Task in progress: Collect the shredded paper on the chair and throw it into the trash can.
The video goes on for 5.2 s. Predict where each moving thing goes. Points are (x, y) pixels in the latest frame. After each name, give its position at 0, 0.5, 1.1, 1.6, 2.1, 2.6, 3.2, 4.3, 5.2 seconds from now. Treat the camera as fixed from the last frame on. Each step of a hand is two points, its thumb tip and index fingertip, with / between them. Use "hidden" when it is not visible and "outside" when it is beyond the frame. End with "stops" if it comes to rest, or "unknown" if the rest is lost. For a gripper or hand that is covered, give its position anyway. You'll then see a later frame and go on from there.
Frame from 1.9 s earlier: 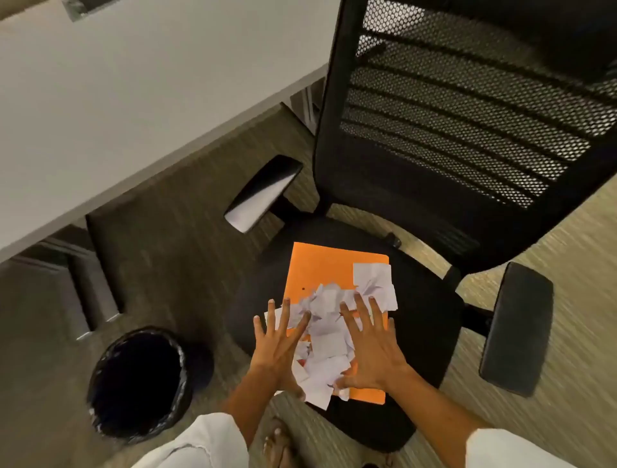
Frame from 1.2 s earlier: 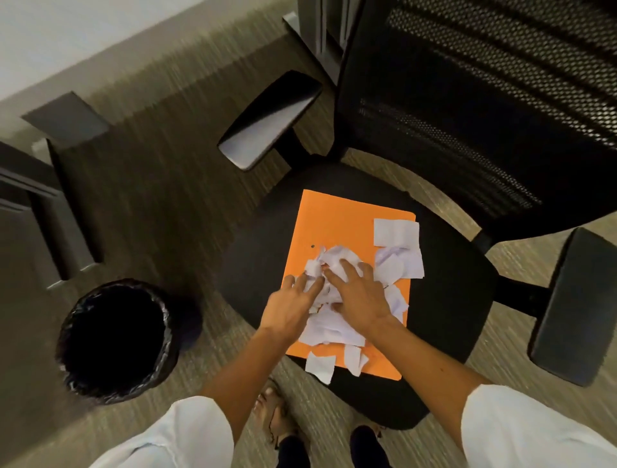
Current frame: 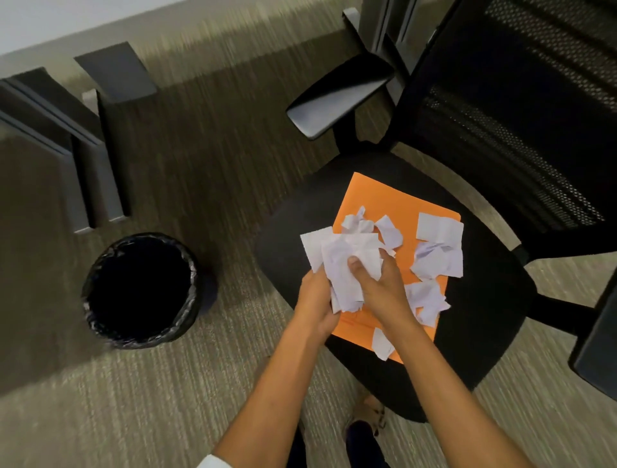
bunch of white paper scraps: (345, 265) (303, 265) (132, 292) (172, 288) (172, 288) (172, 288) (172, 288) hidden hidden
bunch of crumpled white paper scraps: (375, 264) (375, 264) (375, 264) (375, 264) (375, 264) (370, 257) (365, 278) (146, 298) (171, 290)
small bunch of white paper scraps: hidden (399, 299) (399, 299) (399, 299) (399, 299) (390, 299) (397, 292) (197, 276) (117, 293)
left hand: (343, 252)/(349, 250) (304, 272)/(298, 261) (103, 284)/(114, 287) (200, 312)/(194, 322) (342, 320)/(369, 257) (361, 289)/(393, 268) (358, 278)/(371, 274) (112, 312)/(103, 307) (137, 339)/(100, 320)
right hand: (353, 253)/(364, 239) (317, 259)/(321, 242) (292, 261)/(310, 247) (366, 292)/(402, 273) (361, 349)/(419, 280) (378, 331)/(389, 284) (398, 302)/(390, 279) (187, 259)/(181, 256) (102, 279)/(107, 290)

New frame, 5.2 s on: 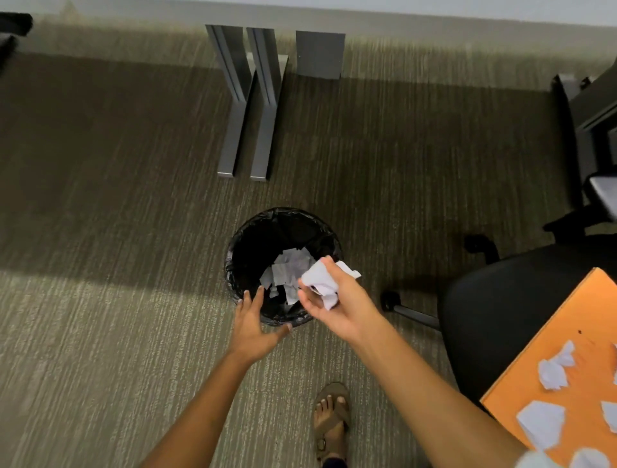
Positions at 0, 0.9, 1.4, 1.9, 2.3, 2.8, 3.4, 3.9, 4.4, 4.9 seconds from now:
bunch of torn white paper pieces: outside outside outside outside (614, 385) (604, 407) (514, 374) (490, 364) (523, 359) (525, 417)
left hand: (293, 323)/(260, 284) (493, 401)/(466, 318) (550, 442)/(605, 360) (550, 423)/(578, 390) (576, 400)/(580, 381) outside (572, 383)/(575, 381) (560, 380)/(557, 374) (569, 383)/(582, 375) (568, 382)/(584, 368)
right hand: (320, 260)/(308, 268) outside/(594, 353) outside outside outside outside outside outside (616, 361)/(612, 353) outside

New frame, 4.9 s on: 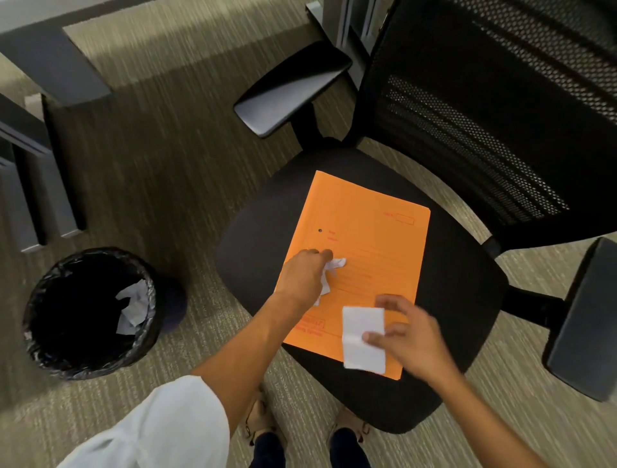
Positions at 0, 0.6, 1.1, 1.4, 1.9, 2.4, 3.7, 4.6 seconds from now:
bunch of torn white paper pieces: (345, 311) (333, 303) (288, 298) (252, 308) (118, 317) (134, 304) stops
single white paper scrap: (298, 340) (298, 340) (298, 340) (298, 340) (298, 340) hidden (309, 328) (159, 347)
left hand: (316, 275)/(327, 256) (296, 291)/(293, 288) (249, 288)/(264, 289) (217, 315)/(212, 300) (66, 325)/(70, 326) (40, 342)/(107, 336) (207, 375)/(215, 378) (159, 358)/(159, 345)
right hand: (365, 338)/(374, 301) (364, 315)/(367, 304) (269, 306)/(276, 291) (215, 317)/(224, 289) (178, 318)/(193, 305) (219, 315)/(221, 332) (298, 342)/(305, 332) (177, 355)/(182, 341)

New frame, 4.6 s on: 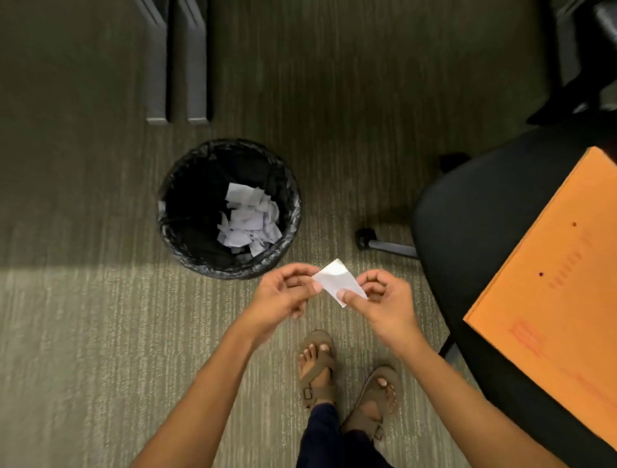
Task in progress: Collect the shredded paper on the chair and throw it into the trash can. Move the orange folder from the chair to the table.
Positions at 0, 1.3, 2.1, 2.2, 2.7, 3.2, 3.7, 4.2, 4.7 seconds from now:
orange folder: (569, 294) (569, 294) (566, 294) (573, 295) outside hidden hidden hidden hidden
left hand: (321, 292)/(319, 277) (326, 291)/(330, 285) (545, 272)/(541, 261) (555, 278)/(558, 268) outside unknown
right hand: (340, 297)/(351, 284) (396, 280)/(401, 263) (607, 348)/outside outside outside unknown

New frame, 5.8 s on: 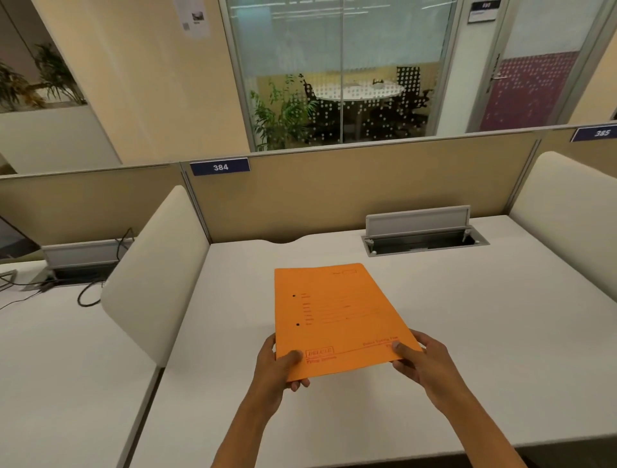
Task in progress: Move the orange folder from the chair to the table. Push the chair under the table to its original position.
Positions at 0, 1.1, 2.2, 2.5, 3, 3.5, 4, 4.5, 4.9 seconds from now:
orange folder: (337, 316) (340, 256) (337, 258) stops
left hand: (301, 356)/(294, 336) (320, 265)/(308, 264) (333, 291)/(319, 279) (332, 288)/(316, 275) (338, 280)/(326, 269) (369, 327)/(356, 306) (483, 393)/(460, 355) outside outside
right hand: (393, 344)/(397, 332) (369, 264)/(378, 257) (363, 277)/(375, 270) (365, 280)/(377, 273) (374, 291)/(387, 276) (427, 348)/(444, 324) (570, 451)/(597, 418) outside unknown

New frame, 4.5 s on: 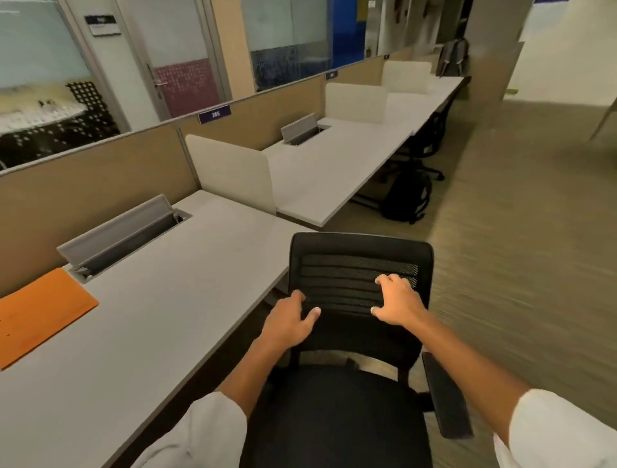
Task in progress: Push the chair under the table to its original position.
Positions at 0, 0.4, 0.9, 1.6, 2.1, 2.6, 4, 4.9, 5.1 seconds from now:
black mesh office chair: (352, 352) (352, 352) (357, 348) (370, 322) (380, 343) (412, 391) (367, 407) (289, 388) (279, 383)
left hand: (319, 307)/(305, 298) (353, 297)/(337, 284) (333, 258)/(308, 245) (401, 228)/(352, 248) (450, 256)/(401, 277) (543, 345)/(474, 324) (449, 425)/(398, 442) (299, 387)/(265, 405) (284, 378)/(252, 402)
right hand: (370, 309)/(378, 280) (432, 323)/(441, 293) (417, 289)/(420, 262) (426, 256)/(407, 249) (477, 249)/(479, 259) (498, 300)/(456, 283) (469, 375)/(415, 347) (330, 347)/(310, 328) (314, 345)/(298, 328)

